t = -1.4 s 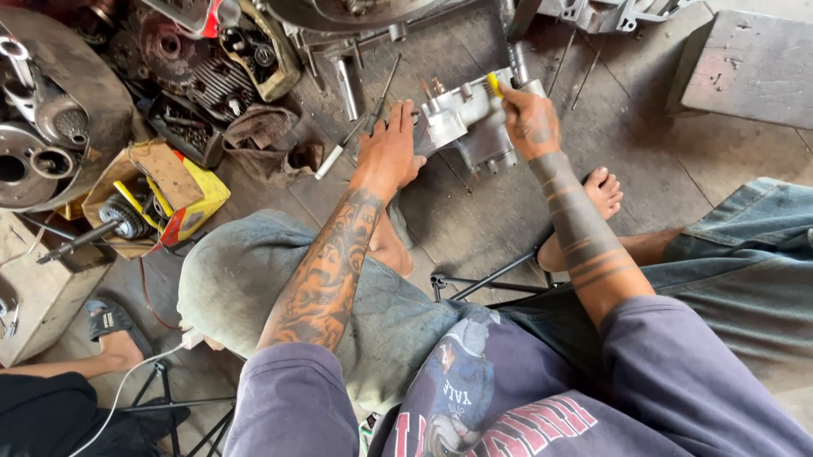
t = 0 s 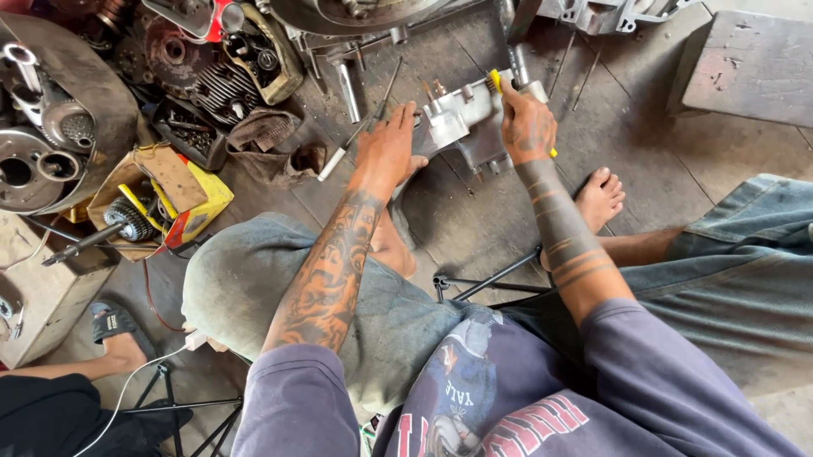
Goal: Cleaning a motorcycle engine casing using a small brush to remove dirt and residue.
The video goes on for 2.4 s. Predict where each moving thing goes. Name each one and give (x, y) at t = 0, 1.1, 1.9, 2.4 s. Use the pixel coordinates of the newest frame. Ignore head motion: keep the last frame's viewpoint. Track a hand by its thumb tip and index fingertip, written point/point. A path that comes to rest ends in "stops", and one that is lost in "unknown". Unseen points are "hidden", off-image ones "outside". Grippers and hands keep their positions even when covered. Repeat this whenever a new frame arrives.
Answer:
small yellow brush: (500, 89) (493, 89) (493, 90) (481, 86)
right hand: (511, 110)/(501, 82) (496, 107)/(492, 90) (501, 100)/(495, 86) (486, 102)/(483, 79)

